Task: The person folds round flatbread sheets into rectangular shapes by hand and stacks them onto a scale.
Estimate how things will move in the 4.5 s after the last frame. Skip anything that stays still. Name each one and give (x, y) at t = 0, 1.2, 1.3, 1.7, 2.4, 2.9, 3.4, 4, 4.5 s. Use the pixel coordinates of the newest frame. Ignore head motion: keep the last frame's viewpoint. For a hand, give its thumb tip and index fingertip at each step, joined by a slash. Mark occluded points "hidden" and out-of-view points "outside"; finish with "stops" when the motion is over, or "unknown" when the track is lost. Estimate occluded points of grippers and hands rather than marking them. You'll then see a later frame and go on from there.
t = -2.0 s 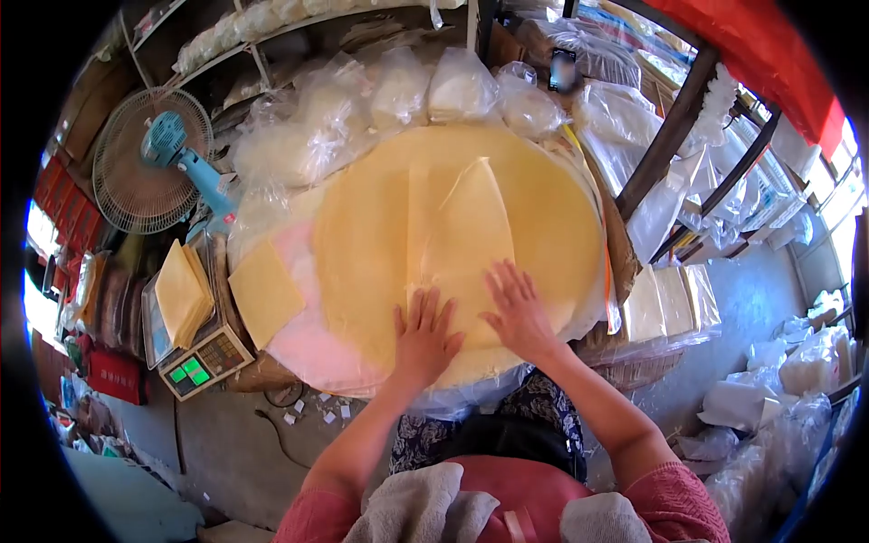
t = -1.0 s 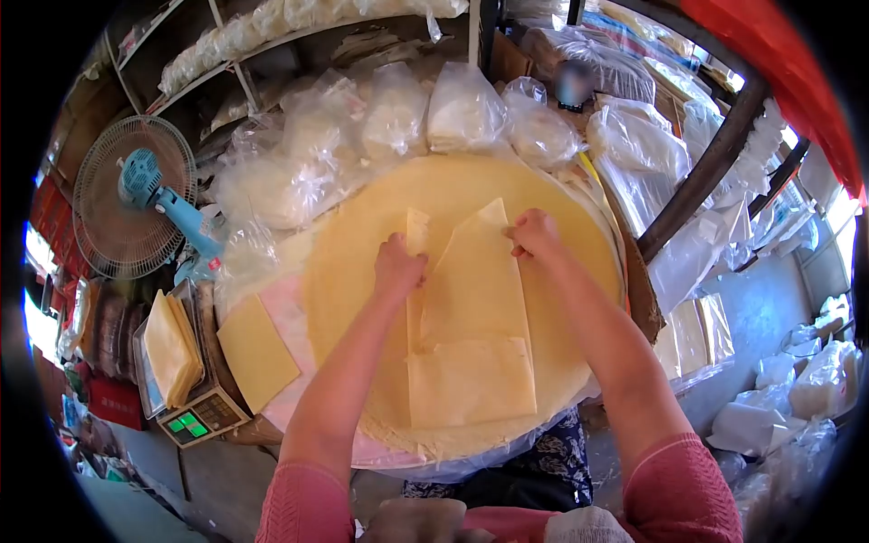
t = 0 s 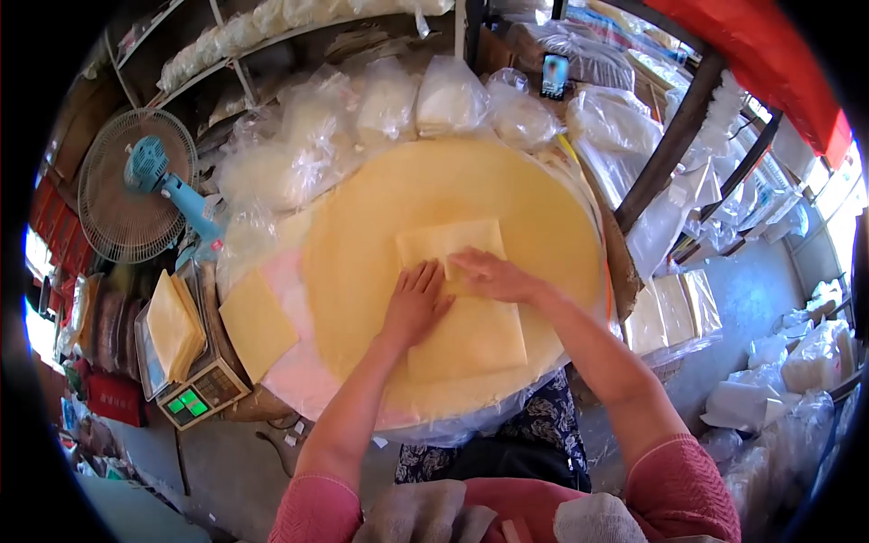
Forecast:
folded yellow flatbread sheet: (462, 300) (459, 323) (460, 319) (450, 300) (459, 299) (467, 301) (455, 307) (472, 303) (423, 344)
left hand: (449, 298)/(437, 267) (416, 358)/(409, 349) (408, 349)/(396, 350) (404, 312)/(392, 321) (453, 294)/(433, 262) (455, 297)/(436, 266) (450, 299)/(433, 268) (451, 307)/(429, 273) (396, 354)/(384, 339)
right hand: (464, 287)/(450, 262) (466, 326)/(454, 308) (497, 299)/(469, 307) (492, 283)/(495, 290) (498, 304)/(507, 283) (519, 483)/(486, 461) (467, 294)/(465, 253) (508, 282)/(510, 258) (509, 287)/(502, 271)

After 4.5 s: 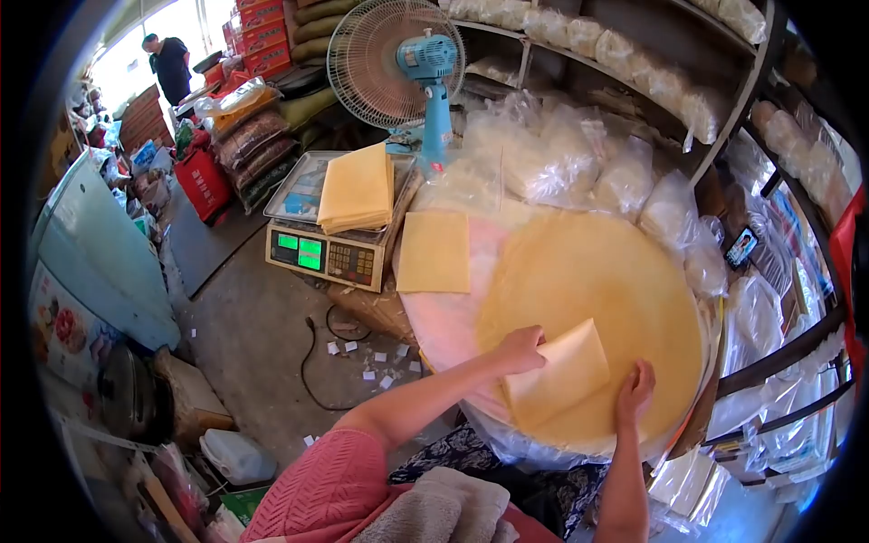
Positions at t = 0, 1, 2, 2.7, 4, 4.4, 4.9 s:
folded yellow flatbread sheet: (558, 371) (357, 178) stops
yellow flatbread sheet: (592, 323) (592, 323) (592, 323) (592, 323) (601, 320) (655, 283) (595, 332)
left hand: (544, 362)/(539, 345) (334, 179)/(326, 167) (455, 335)/(462, 320) (495, 387)/(507, 378) (549, 416)/(572, 390) (553, 418)/(571, 394) (549, 280)/(550, 271)
right hand: (635, 376)/(639, 362) (635, 377)/(634, 368) (633, 377)/(634, 365) (576, 429)/(586, 414) (572, 401)/(582, 397) (712, 314)/(716, 305) (569, 431)/(578, 404)

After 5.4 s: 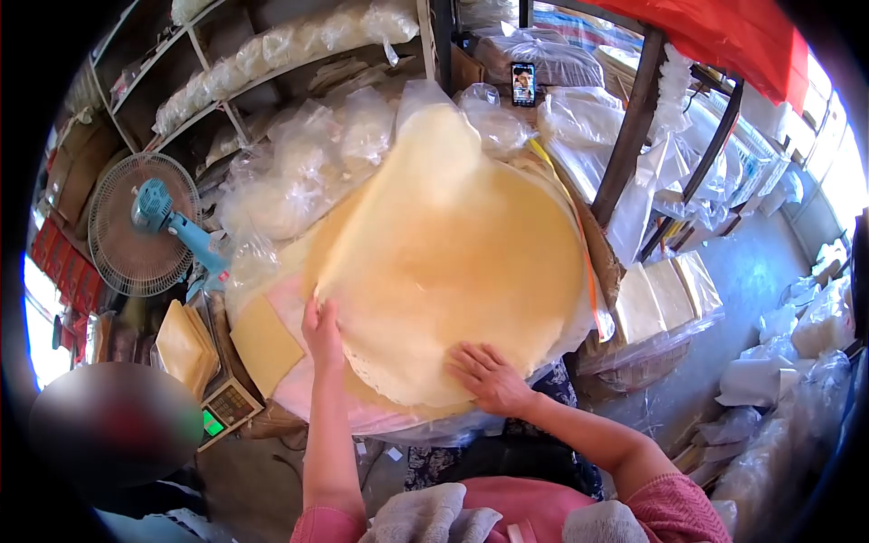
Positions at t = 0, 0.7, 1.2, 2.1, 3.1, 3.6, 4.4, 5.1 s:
yellow flatbread sheet: (448, 265) (447, 201) (444, 283) (455, 286) (449, 282) (424, 292) (427, 304) (425, 290)
left hand: (329, 296)/(329, 286) (305, 228)/(310, 228) (336, 347)/(334, 339) (424, 331)/(405, 304) (420, 334)/(401, 306) (396, 338)/(389, 314) (400, 338)/(398, 319) (402, 384)/(394, 372)
right hand: (474, 394)/(450, 364) (521, 233)/(498, 202) (517, 397)/(498, 388) (456, 381)/(456, 381) (533, 282)/(538, 280) (415, 348)/(401, 319) (456, 376)/(441, 349) (487, 343)/(490, 343)

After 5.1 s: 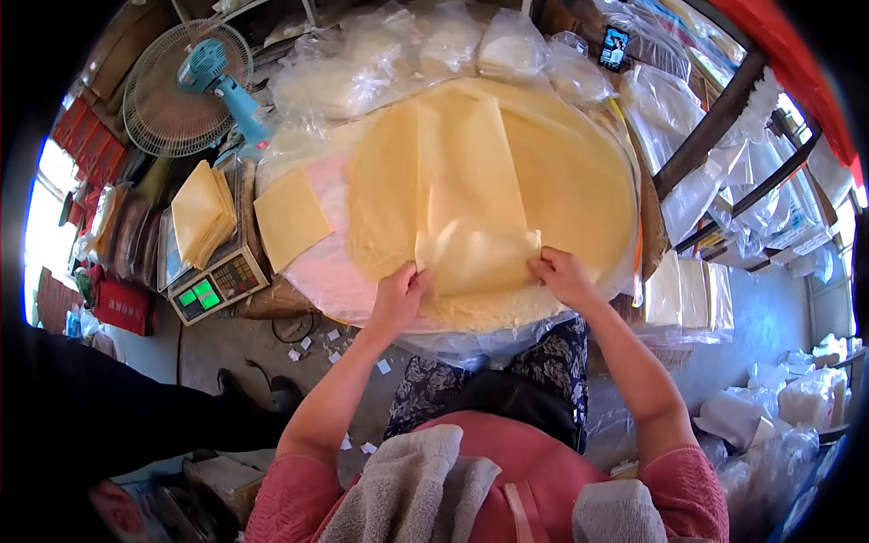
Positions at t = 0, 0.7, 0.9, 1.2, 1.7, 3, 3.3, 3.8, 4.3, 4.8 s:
yellow flatbread sheet: (471, 204) (487, 197) (486, 193) (487, 189) (482, 201) (484, 218) (483, 222) (484, 222) (474, 231) (468, 224)
left hand: (433, 285)/(425, 271) (474, 278)/(468, 242) (478, 273)/(475, 238) (474, 257)/(465, 224) (439, 143)/(432, 142) (469, 215)/(465, 192) (470, 221)/(465, 195) (433, 265)/(446, 242) (420, 244)/(407, 252) (424, 223)/(405, 204)
right hand: (530, 266)/(532, 268) (494, 268)/(497, 232) (489, 268)/(491, 234) (483, 264)/(483, 233) (530, 151)/(530, 155) (490, 209)/(480, 182) unknown

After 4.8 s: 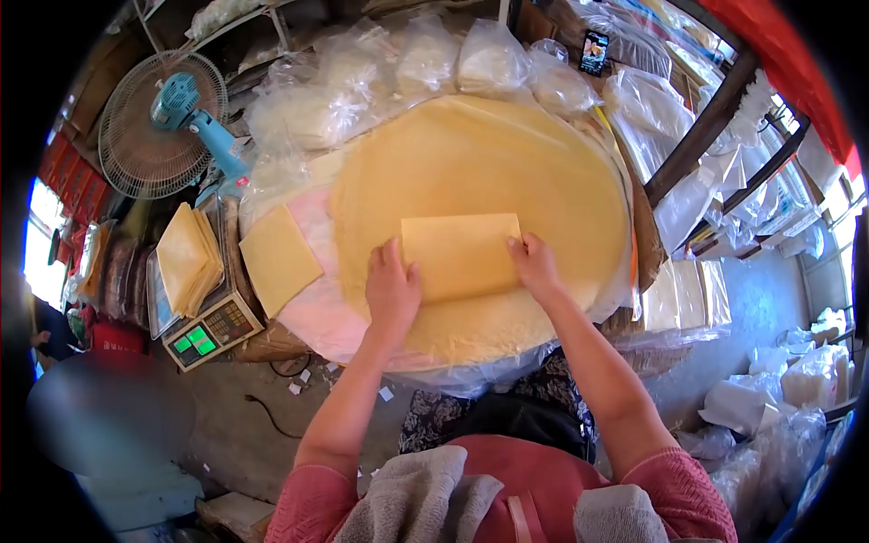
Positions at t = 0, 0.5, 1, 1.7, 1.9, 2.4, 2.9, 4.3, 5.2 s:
yellow flatbread sheet: (462, 257) (470, 254) (471, 261) (432, 280) (419, 233) (347, 262) (175, 249) (169, 259) hidden
thin rectangular flatbread piece: (281, 259) (281, 259) (281, 259) (281, 259) (281, 259) (281, 259) (281, 259) (281, 243) (178, 254)
left hand: (417, 260)/(396, 242) (461, 249)/(447, 218) (453, 254)/(440, 226) (412, 290)/(408, 272) (355, 259)/(321, 233) (330, 300)/(300, 267) (165, 276)/(151, 266) (262, 269)/(256, 257) (158, 278)/(144, 269)
right hand: (508, 240)/(519, 254) (500, 248)/(511, 214) (507, 255)/(514, 227) (430, 274)/(412, 248) (452, 233)/(463, 226) (487, 259)/(481, 236) (483, 263)/(474, 245) stops

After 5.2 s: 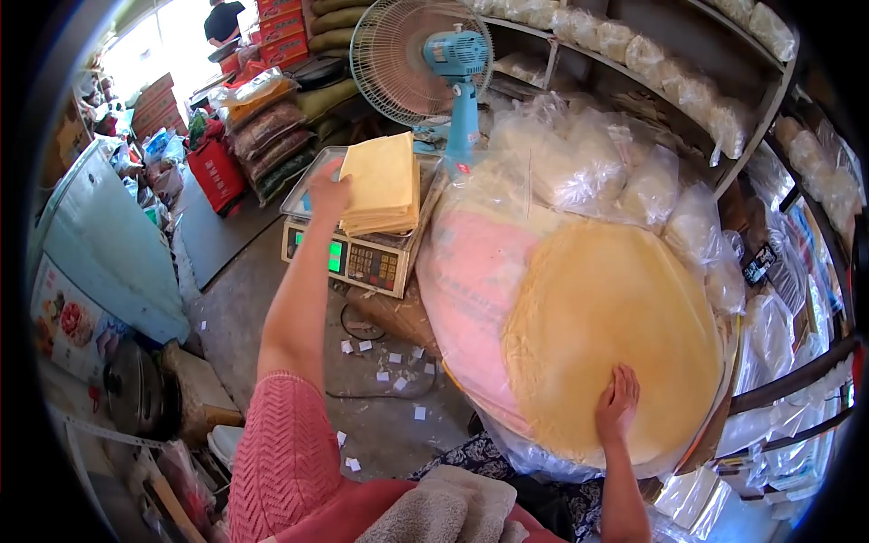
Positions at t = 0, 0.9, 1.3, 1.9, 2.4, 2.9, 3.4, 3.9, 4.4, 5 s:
left hand: (346, 177)/(338, 157) outside outside (570, 492)/(589, 493) (552, 489)/(567, 489) (545, 458)/(564, 457) (539, 456)/(555, 454) (541, 459)/(557, 457) (539, 457)/(557, 457) (549, 383)/(544, 387)
right hand: (614, 387)/(618, 370) (612, 395)/(619, 376) (593, 416)/(607, 395) (580, 445)/(588, 437) (577, 444)/(582, 438) (590, 434)/(593, 432) (564, 421)/(575, 414) (554, 414)/(562, 412) (561, 407)/(564, 407) (566, 406)/(569, 408)

